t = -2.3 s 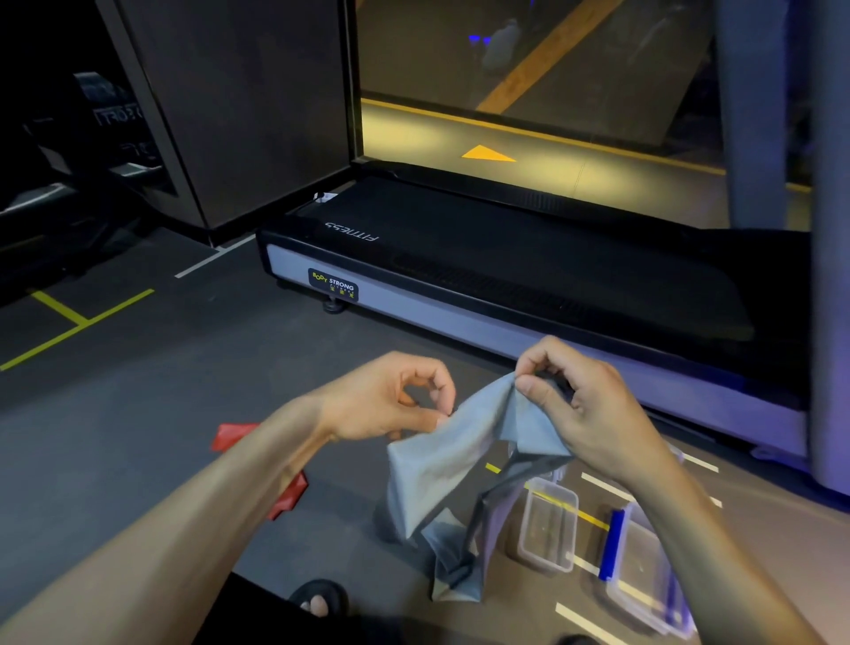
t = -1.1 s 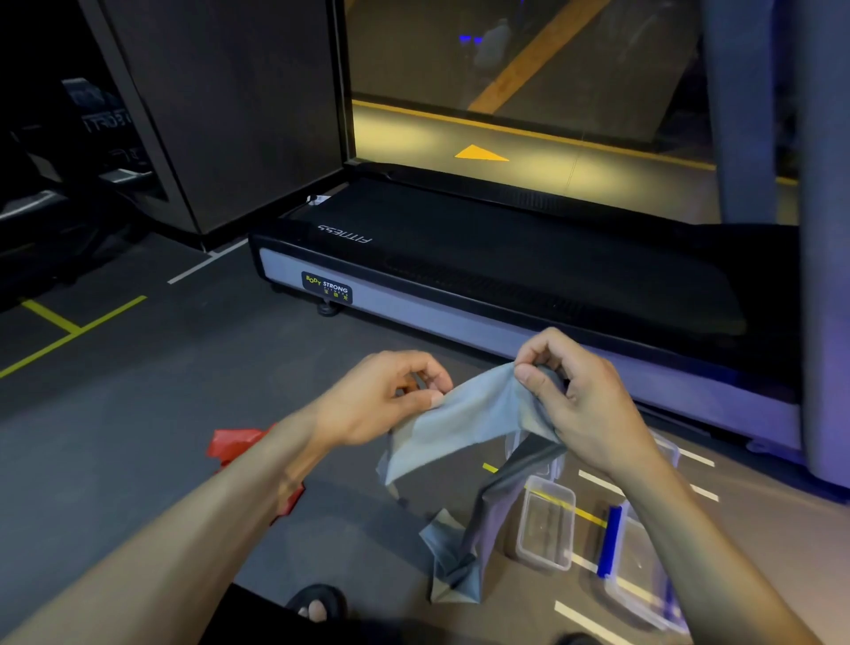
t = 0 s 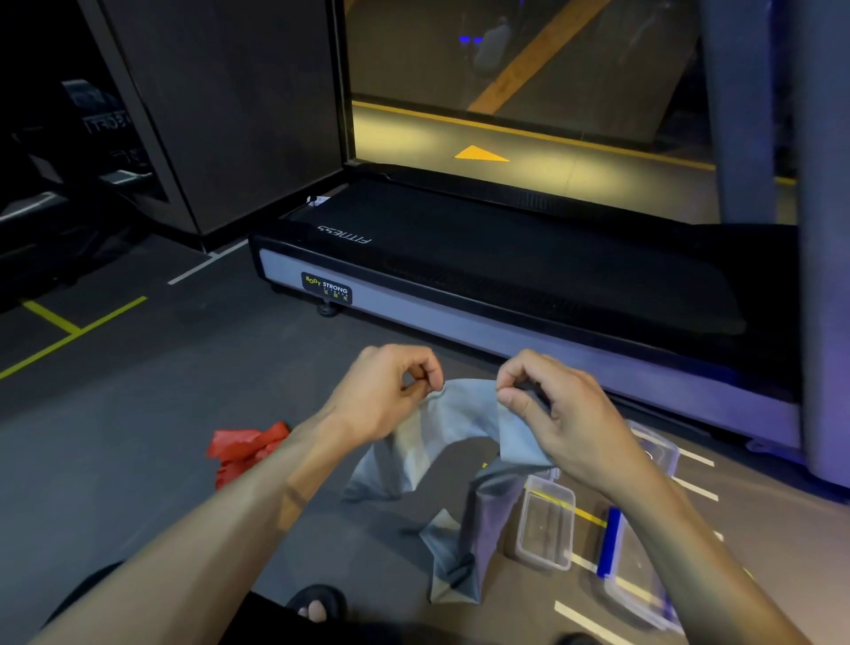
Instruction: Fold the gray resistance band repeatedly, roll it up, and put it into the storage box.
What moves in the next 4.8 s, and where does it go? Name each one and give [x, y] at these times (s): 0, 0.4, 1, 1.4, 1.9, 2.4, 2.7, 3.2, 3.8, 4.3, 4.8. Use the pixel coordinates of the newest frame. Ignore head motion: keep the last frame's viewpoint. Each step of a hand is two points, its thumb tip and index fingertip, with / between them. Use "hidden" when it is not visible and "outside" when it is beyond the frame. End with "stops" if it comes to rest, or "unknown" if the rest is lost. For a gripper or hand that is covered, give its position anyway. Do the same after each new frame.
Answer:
gray resistance band: [515, 450] [517, 450] [517, 450] [518, 451] [514, 452] [508, 458] [514, 455] [515, 454] [527, 442] [526, 441] [528, 434]
left hand: [420, 386]/[437, 391] [412, 384]/[437, 392] [411, 393]/[437, 413] [443, 395]/[443, 407] [453, 411]/[436, 407] [448, 445]/[455, 395] [426, 435]/[444, 406] [408, 424]/[428, 425] [423, 402]/[423, 414] [424, 388]/[420, 382] [425, 390]/[428, 380]
right hand: [500, 393]/[503, 394] [502, 393]/[504, 393] [506, 390]/[509, 391] [503, 393]/[506, 395] [499, 395]/[503, 396] [491, 401]/[494, 401] [494, 400]/[497, 400] [500, 399]/[503, 401] [522, 390]/[525, 392] [526, 390]/[529, 394] [530, 385]/[532, 387]

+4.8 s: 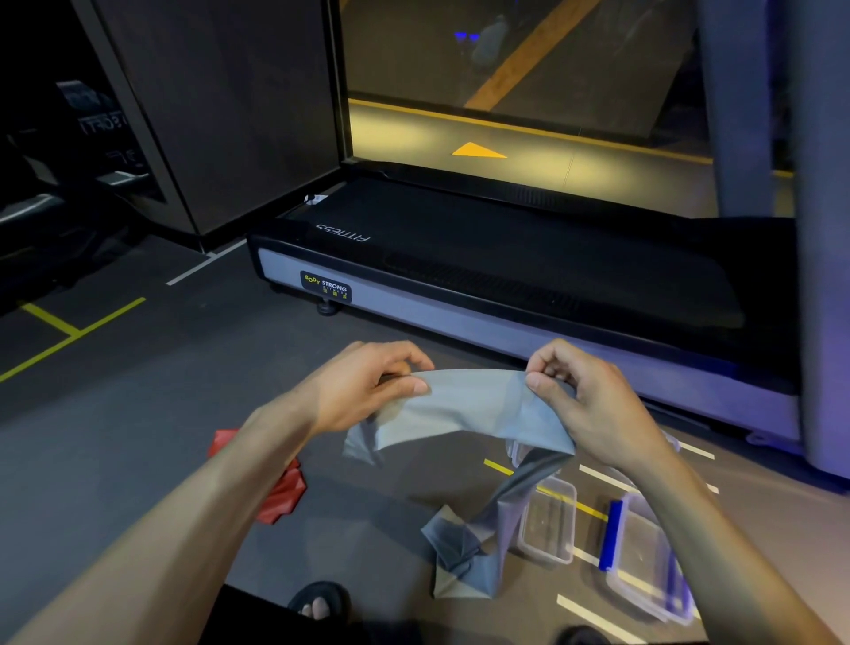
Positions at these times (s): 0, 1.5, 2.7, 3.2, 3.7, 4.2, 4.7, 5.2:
gray resistance band: [529, 428] [529, 442] [462, 485] [443, 474] [469, 462] [495, 453] [500, 448] [498, 447]
left hand: [426, 386]/[428, 375] [417, 392]/[408, 410] [424, 426]/[405, 432] [436, 418]/[431, 432] [441, 426]/[429, 414] [420, 394]/[416, 400] [418, 393]/[411, 418] [427, 400]/[419, 418]
right hand: [530, 380]/[532, 381] [532, 387]/[532, 391] [487, 406]/[491, 412] [436, 402]/[439, 407] [452, 406]/[455, 409] [483, 386]/[488, 388] [488, 382]/[491, 384] [489, 380]/[493, 384]

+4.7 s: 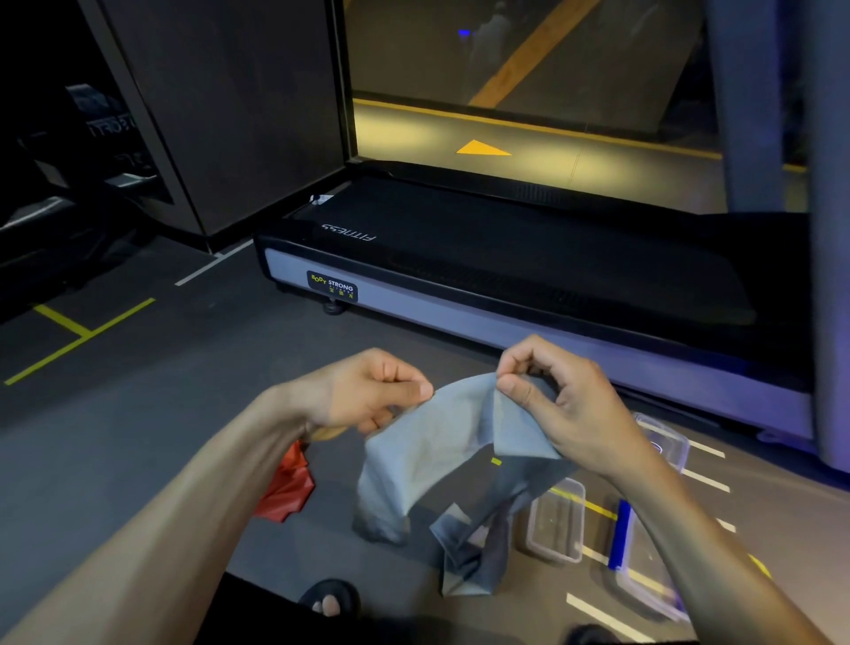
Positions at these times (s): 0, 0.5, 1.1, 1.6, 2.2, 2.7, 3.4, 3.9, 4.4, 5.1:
left hand: [428, 391]/[422, 417] [437, 398]/[430, 416] [445, 417]/[439, 410] [445, 410]/[448, 400] [437, 398]/[449, 403] [453, 414]/[452, 407] [457, 429]/[456, 410] [446, 399]/[456, 402] [459, 430]/[457, 403] [466, 450]/[469, 408]

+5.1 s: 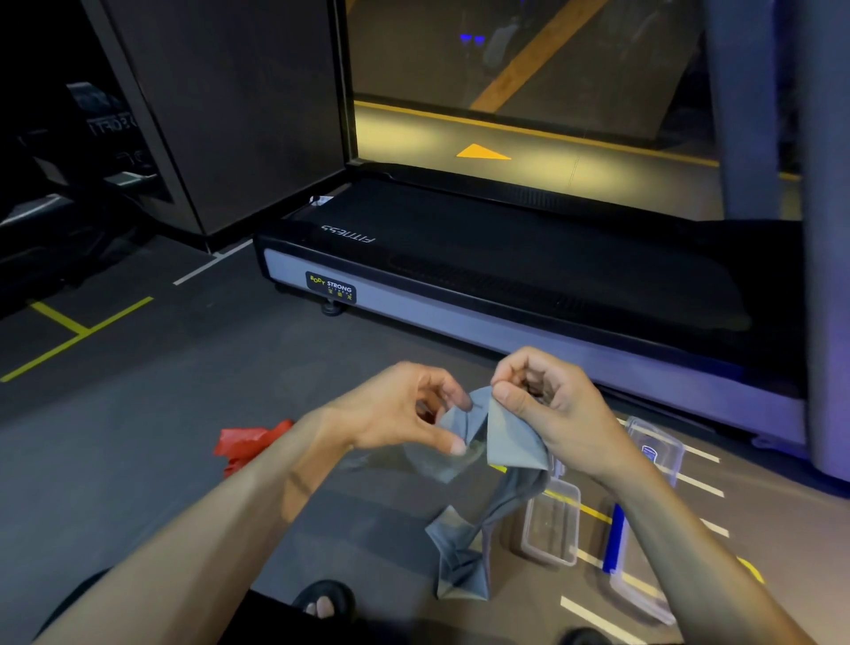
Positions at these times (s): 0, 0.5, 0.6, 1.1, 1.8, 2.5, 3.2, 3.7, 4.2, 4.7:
gray resistance band: [511, 455] [504, 453] [504, 460] [490, 472] [494, 462] [501, 477] [500, 472] [512, 464] [507, 468] [472, 485]
left hand: [462, 451]/[466, 410] [450, 420]/[462, 417] [454, 421]/[462, 423] [456, 480]/[477, 422] [443, 494]/[473, 436] [428, 397]/[399, 416] [423, 375]/[410, 385] [426, 376]/[421, 371] [428, 393]/[418, 401] [455, 424]/[445, 426]
right hand: [492, 391]/[496, 392] [498, 388]/[497, 388] [493, 390]/[495, 391] [489, 402]/[491, 404] [491, 403]/[492, 405] [497, 429]/[499, 430] [498, 419]/[502, 422] [509, 412]/[511, 411] [512, 414]/[514, 416] [457, 411]/[464, 413]

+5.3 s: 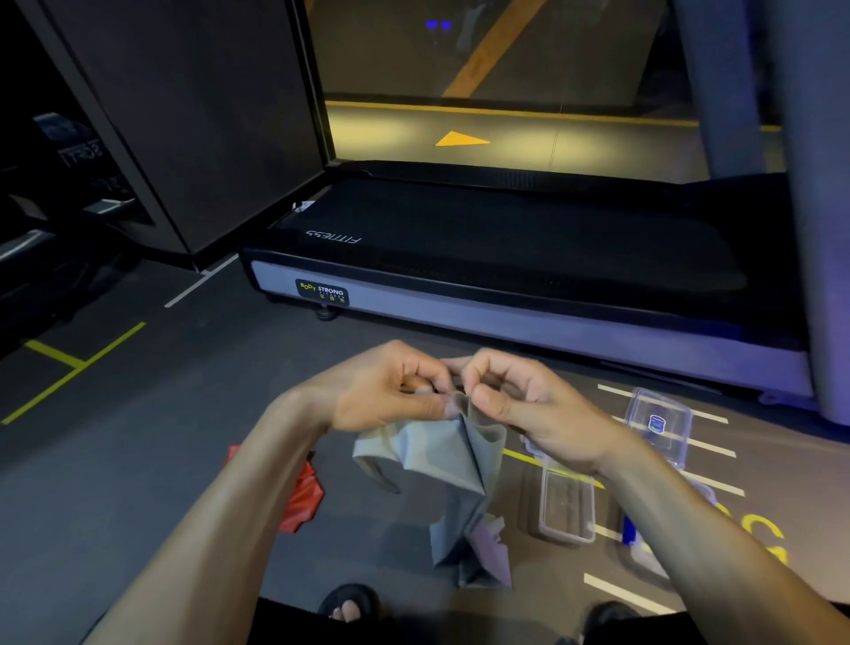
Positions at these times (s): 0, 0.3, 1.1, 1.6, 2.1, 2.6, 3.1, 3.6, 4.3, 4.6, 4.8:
gray resistance band: [462, 468] [443, 476] [474, 455] [466, 458] [475, 456] [477, 456] [469, 459] [492, 447] stops
left hand: [460, 408]/[446, 416] [443, 407]/[433, 417] [418, 408]/[421, 421] [424, 410]/[426, 411] [429, 418]/[414, 408] [433, 410]/[437, 404] [444, 425]/[452, 389] [441, 447]/[462, 391] [405, 455]/[427, 446] [408, 471]/[418, 461] [388, 480]/[404, 466]
right hand: [468, 394]/[467, 398] [442, 406]/[443, 410] [466, 389]/[471, 390] [470, 385]/[472, 385] [467, 379]/[469, 382] [464, 385]/[468, 385] [468, 383]/[472, 382] [475, 381]/[479, 381] [478, 401]/[479, 401] stops

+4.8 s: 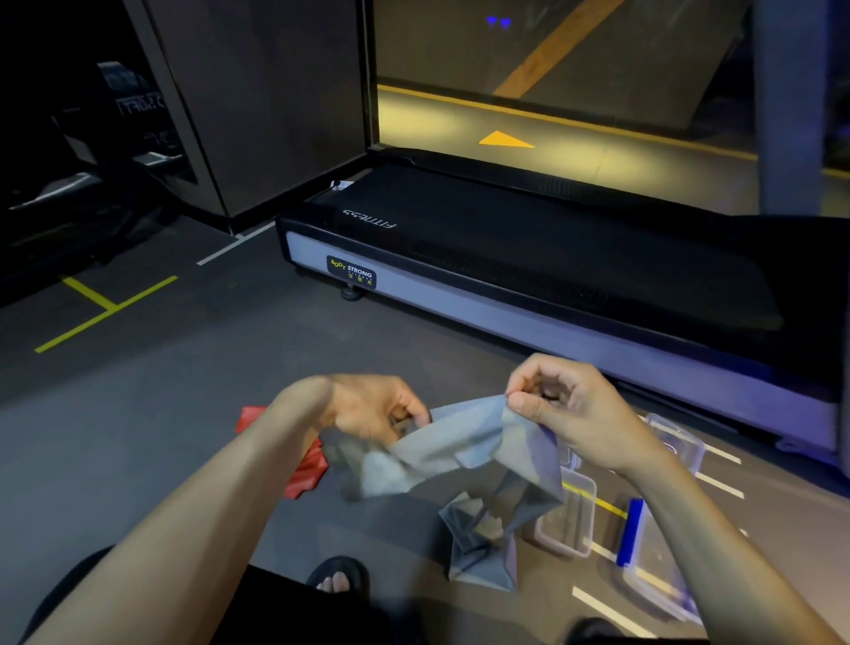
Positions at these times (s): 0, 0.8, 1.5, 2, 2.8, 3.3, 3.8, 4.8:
gray resistance band: [515, 450] [522, 439] [537, 437] [540, 439] [536, 430] [516, 431] [450, 462] [479, 418]
left hand: [408, 461]/[424, 449] [399, 449]/[404, 456] [388, 444]/[400, 447] [397, 446]/[396, 448] [382, 325]/[378, 340] [364, 293]/[363, 304] [441, 331]/[429, 337] [475, 320]/[476, 321]
right hand: [509, 402]/[513, 403] [520, 389]/[524, 390] [531, 384]/[535, 386] [534, 390]/[537, 392] [549, 390]/[549, 391] [540, 395]/[542, 396] [474, 422]/[476, 426] [483, 325]/[485, 326]

